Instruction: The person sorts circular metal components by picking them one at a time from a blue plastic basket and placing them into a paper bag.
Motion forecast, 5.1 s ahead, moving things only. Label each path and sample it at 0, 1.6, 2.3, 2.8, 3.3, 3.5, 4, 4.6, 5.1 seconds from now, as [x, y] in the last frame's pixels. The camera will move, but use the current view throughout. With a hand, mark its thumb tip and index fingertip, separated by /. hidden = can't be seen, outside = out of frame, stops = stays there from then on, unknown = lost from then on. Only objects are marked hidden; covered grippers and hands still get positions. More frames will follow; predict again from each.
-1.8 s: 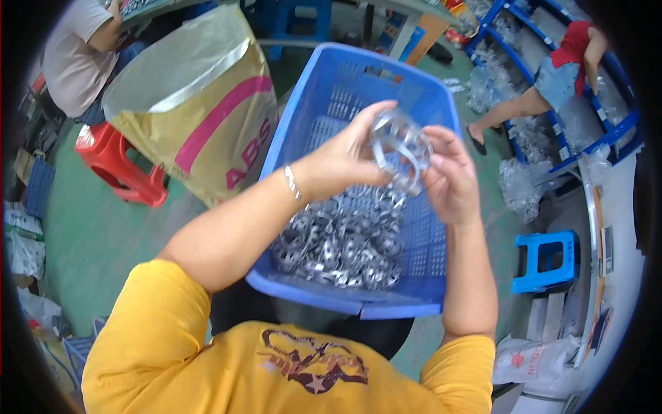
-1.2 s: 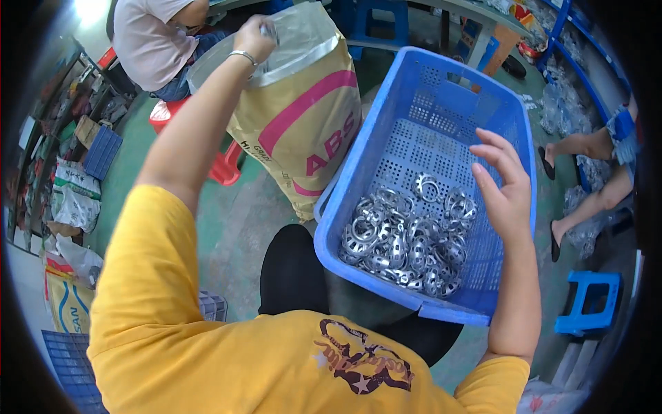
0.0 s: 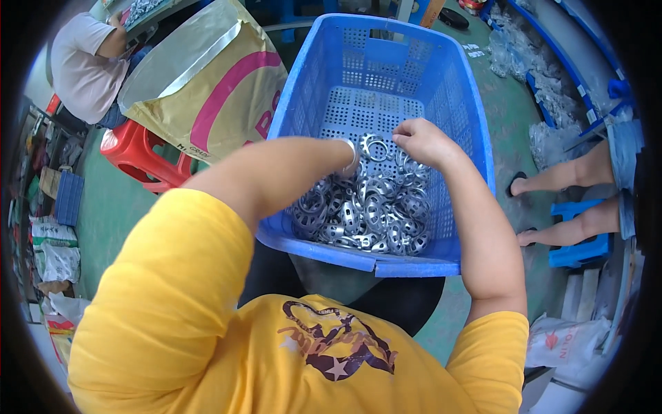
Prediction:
slotted silver metal ring component: hidden hidden [373, 184] [376, 127] [388, 104] [401, 138] [325, 45] hidden hidden
slotted silver metal ring component: hidden hidden hidden hidden hidden hidden hidden [375, 210] [379, 124]
left hand: [344, 173]/[341, 167] [361, 97]/[364, 73] [221, 26]/[226, 21] [357, 98]/[363, 125] [379, 128]/[381, 109] [379, 136]/[385, 92] [307, 43]/[304, 21] [254, 18]/[260, 6] [365, 95]/[377, 115]
right hand: [397, 138]/[397, 136] [405, 129]/[395, 108] [382, 180]/[375, 163] [389, 144]/[384, 115] [416, 92]/[400, 96] [416, 95]/[402, 100] [399, 112]/[393, 100] [382, 228]/[375, 201] [391, 138]/[396, 111]

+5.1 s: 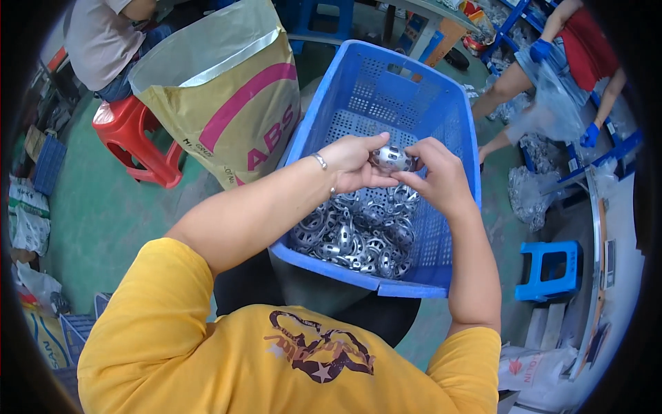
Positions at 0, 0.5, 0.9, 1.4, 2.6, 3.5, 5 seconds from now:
slotted silver metal ring component: [393, 159] [421, 145] [418, 161] [334, 57] hidden hidden hidden
slotted silver metal ring component: hidden hidden hidden hidden [387, 154] [379, 127] hidden
left hand: [387, 131]/[390, 150] [404, 170]/[418, 106] [402, 183]/[410, 131] [303, 30]/[312, 19] [358, 124]/[376, 178] [375, 153]/[372, 119] [388, 153]/[385, 113]
right hand: [402, 174]/[411, 151] [457, 132]/[430, 140] [438, 151]/[436, 136] [388, 180]/[386, 179] [414, 133]/[392, 143] [403, 153]/[408, 133] [417, 161]/[414, 140]

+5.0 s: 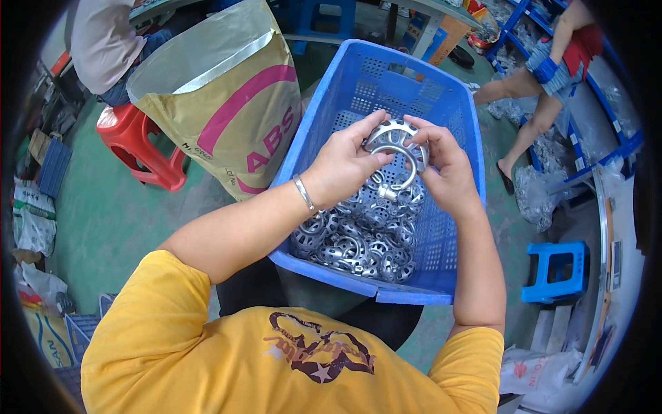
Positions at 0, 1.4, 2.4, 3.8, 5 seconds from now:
slotted silver metal ring component: hidden hidden hidden [395, 186] [410, 130]
left hand: [389, 155]/[386, 114] [385, 142]/[398, 137] [226, 1]/outside [380, 141]/[364, 142] [389, 144]/[395, 111]
right hand: [419, 164]/[415, 142] [414, 163]/[432, 124] [414, 180]/[414, 173] [397, 207]/[392, 184] [446, 153]/[452, 123]

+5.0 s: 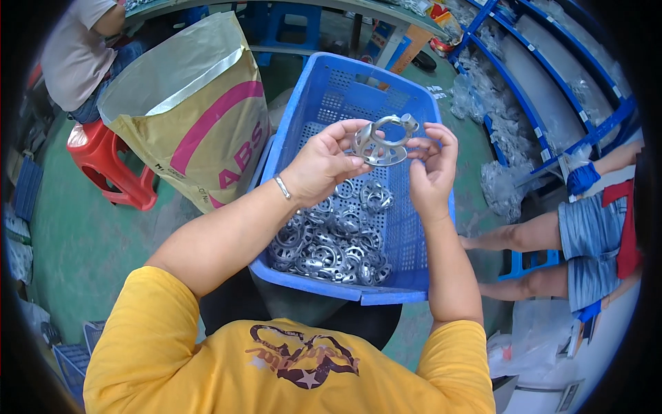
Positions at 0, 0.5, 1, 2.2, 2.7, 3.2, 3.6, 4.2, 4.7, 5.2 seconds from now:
slotted silver metal ring component: [384, 142] [161, 24] hidden hidden hidden hidden hidden hidden hidden hidden
slotted silver metal ring component: hidden hidden hidden hidden hidden hidden hidden [367, 216] [395, 169] [394, 157]
left hand: [365, 157]/[369, 125] [153, 41]/[155, 34] unknown
right hand: [417, 161]/[423, 134] [375, 160]/[370, 152] [346, 189]/[348, 175] [360, 179]/[365, 163] [363, 188]/[365, 171] [370, 195]/[370, 176] [374, 190]/[376, 172] [377, 201]/[367, 192] [405, 171]/[397, 158] [416, 167]/[406, 145]

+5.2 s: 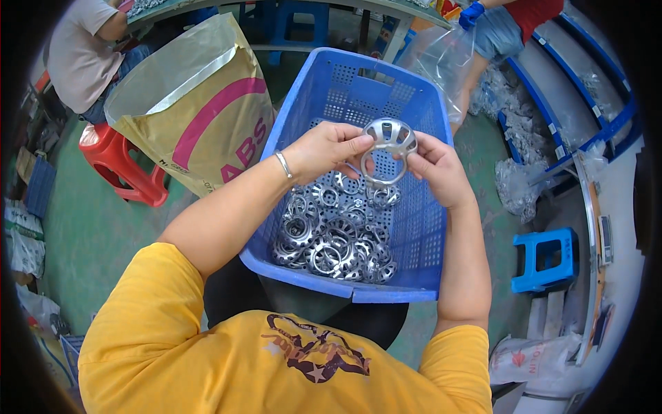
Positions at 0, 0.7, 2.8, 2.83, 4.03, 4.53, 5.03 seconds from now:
slotted silver metal ring component: [387, 148] [395, 132] [394, 145] [395, 146] [336, 87] hidden hidden
left hand: [371, 142]/[377, 146] [373, 154]/[377, 105] [379, 150]/[387, 128] [379, 149]/[387, 130] [311, 79]/[316, 60] [208, 59]/[211, 53] [300, 255]/[316, 225]
right hand: [409, 158]/[400, 136] [404, 159]/[422, 122] [429, 130]/[415, 147] [431, 130]/[416, 147] [407, 151]/[406, 138] [404, 140]/[402, 135] [383, 151]/[381, 146]

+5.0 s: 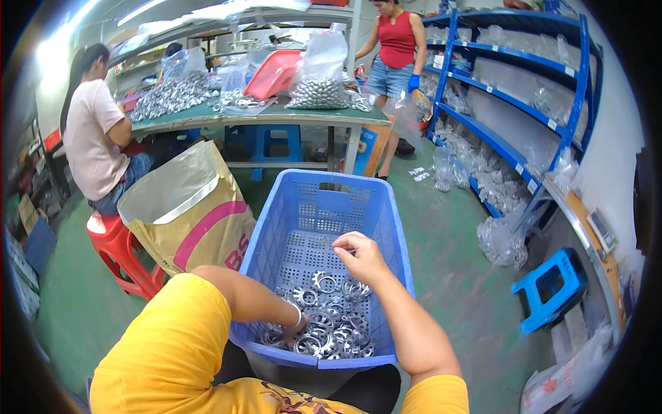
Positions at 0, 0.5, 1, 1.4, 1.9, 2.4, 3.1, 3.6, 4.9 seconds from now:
slotted silver metal ring component: hidden [280, 306] [286, 300] [311, 285] [323, 274] [357, 245] [339, 253] [334, 259] [341, 235]
left hand: [286, 346]/[300, 321] [275, 348]/[289, 318] [286, 335]/[292, 305] [308, 300]/[317, 280] [319, 283]/[332, 256] [319, 304]/[327, 282] [332, 302]/[325, 275] [330, 270]/[329, 259] [321, 234]/[328, 234]
right hand: [337, 250]/[336, 246] [319, 259]/[318, 255] [317, 259]/[316, 257] [326, 264]/[320, 252] [336, 276]/[332, 265] [354, 237]/[351, 240] [339, 258]/[337, 247] [337, 257]/[333, 250] [356, 236]/[354, 225]

